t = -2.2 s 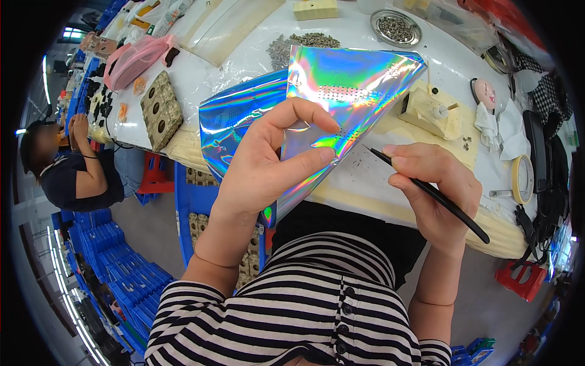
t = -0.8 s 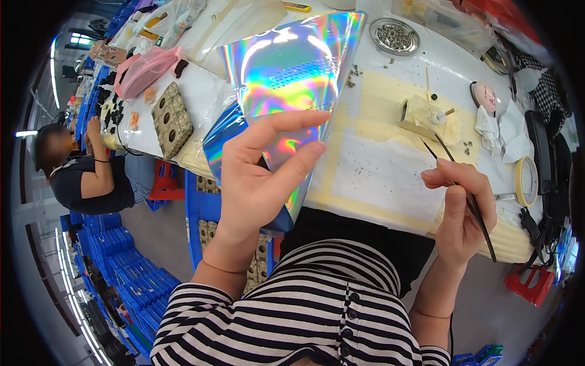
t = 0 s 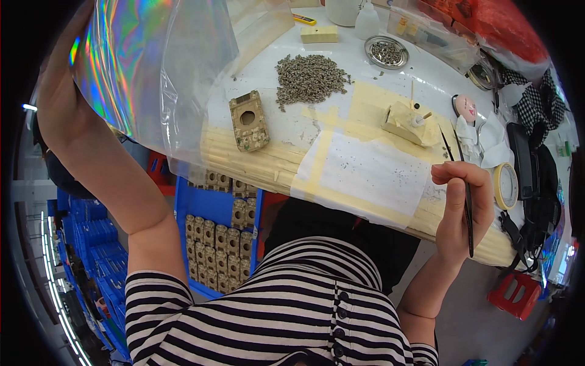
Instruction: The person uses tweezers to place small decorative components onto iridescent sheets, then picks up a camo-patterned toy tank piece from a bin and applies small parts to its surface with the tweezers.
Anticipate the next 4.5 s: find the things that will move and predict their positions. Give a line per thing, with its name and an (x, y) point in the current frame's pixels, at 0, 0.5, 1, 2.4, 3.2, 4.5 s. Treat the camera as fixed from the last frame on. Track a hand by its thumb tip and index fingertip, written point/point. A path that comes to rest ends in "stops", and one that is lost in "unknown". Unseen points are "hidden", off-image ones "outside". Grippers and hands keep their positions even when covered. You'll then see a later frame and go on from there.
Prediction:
iridescent sheets with plastic bag: (146, 73) hidden hidden (502, 154) (505, 147) (505, 147)
black tweezers: (465, 188) (525, 260) hidden hidden hidden hidden
right hand: (456, 177)/(449, 163) (541, 258)/(534, 216) (543, 271)/(544, 245) (534, 209)/(534, 208) (418, 264)/(415, 269) (413, 206)/(420, 203)

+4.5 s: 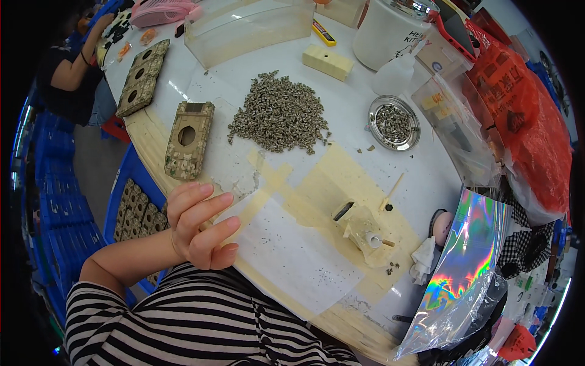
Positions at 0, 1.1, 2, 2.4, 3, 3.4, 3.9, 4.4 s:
black tweezers: hidden hidden hidden hidden outside outside (439, 313) (416, 285)
camo toy tank hull: (188, 139) (188, 139) (188, 139) (188, 139) (141, 154) (340, 166) (356, 150) (346, 146)
left hand: (232, 248)/(231, 220) (235, 240)/(239, 222) (225, 234)/(218, 209) (215, 122)/(191, 72) (161, 108)/(204, 94) (413, 147)/(409, 157) (344, 85)/(385, 137) (341, 89)/(375, 144)
right hand: (348, 263)/(356, 262) (346, 271)/(353, 270) (348, 275)/(354, 274) (337, 306)/(338, 308) outside outside (453, 279)/(439, 283) (417, 252)/(422, 246)

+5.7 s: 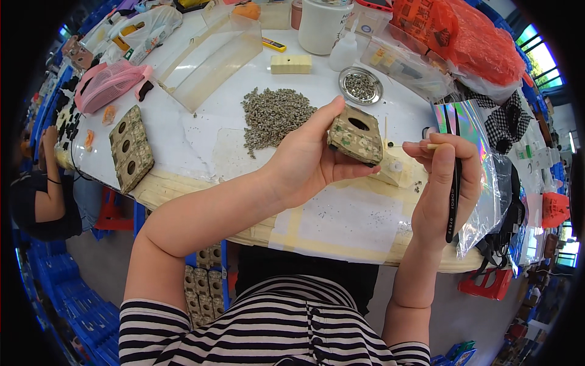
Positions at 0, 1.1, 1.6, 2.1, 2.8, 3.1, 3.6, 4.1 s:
black tweezers: (454, 176) (438, 171) (437, 193) (396, 236) (353, 267) (351, 264) (352, 265) (359, 262)
wooden glue applicator stick: (430, 146) (410, 143) (409, 166) (401, 171) stops
left hand: (337, 95)/(368, 125) (340, 99)/(372, 128) (336, 92)/(366, 121) (336, 90)/(366, 116) (333, 88)/(368, 111) stops
right hand: (441, 145)/(433, 139) (427, 141)/(415, 139) (423, 165)/(427, 166) (377, 238)/(402, 202) (333, 244)/(342, 236) (332, 243)/(342, 234) (333, 243)/(342, 234) (338, 239)/(348, 233)

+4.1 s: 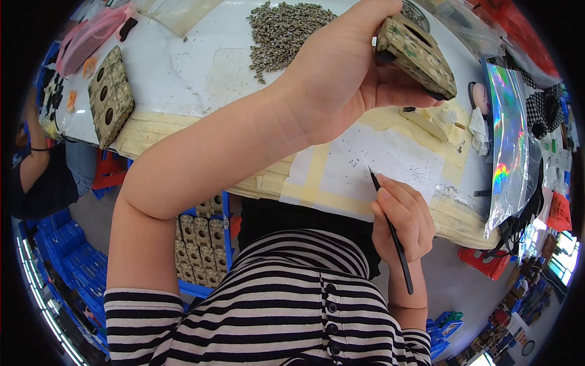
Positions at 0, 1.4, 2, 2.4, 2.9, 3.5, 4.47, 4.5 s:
black tweezers: (392, 229) (502, 201) (537, 149) (536, 148) stops
camo toy tank hull: (416, 56) (404, 56) (415, 80) stops
left hand: outside/(427, 42) (390, 0)/(424, 54) (415, 23)/(445, 91) (414, 22)/(444, 90) (414, 24)/(441, 90) (419, 29)/(440, 90) (414, 24)/(442, 90) (414, 24)/(441, 90)
right hand: (368, 196)/(383, 190) (498, 195)/(491, 177) (513, 135)/(506, 111) (507, 134)/(502, 113) (503, 132)/(496, 113) stops

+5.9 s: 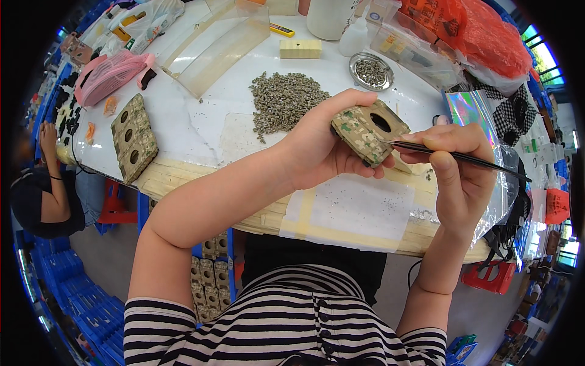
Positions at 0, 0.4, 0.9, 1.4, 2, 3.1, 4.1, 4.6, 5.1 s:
black tweezers: (463, 156) (461, 156) (461, 156) (461, 156) (460, 157) (501, 158) (507, 167) (507, 165) (507, 175)
camo toy tank hull: (370, 132) (370, 132) (370, 132) (370, 132) hidden (383, 92) (154, 241) (153, 236) (150, 245)
right hand: (435, 154)/(429, 142) (435, 156)/(430, 141) (434, 154)/(428, 140) (433, 155)/(429, 141) (434, 156)/(429, 141) (504, 158)/(494, 126) (508, 154)/(495, 125) (507, 154)/(494, 126) (509, 164)/(497, 135)

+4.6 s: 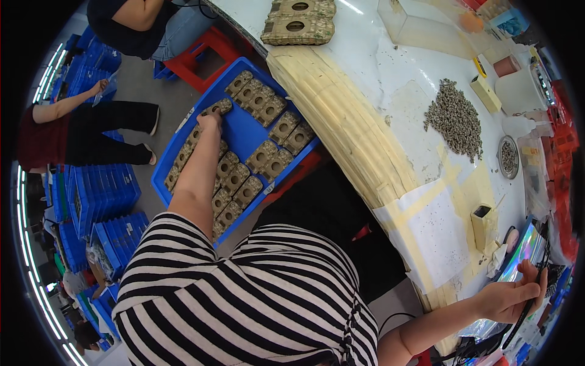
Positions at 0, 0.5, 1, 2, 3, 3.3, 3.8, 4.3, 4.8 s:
row of camo toy tank hulls: (257, 98) (257, 98) (261, 98) (240, 90) (246, 95) (246, 92) stops
left hand: (216, 110)/(207, 114) (245, 102)/(233, 93) (257, 102)/(245, 97) (250, 105)/(237, 99) (256, 114)/(240, 108) (248, 108)/(239, 100) (254, 101)/(246, 94) (282, 126)/(271, 117) (296, 136)/(281, 123)

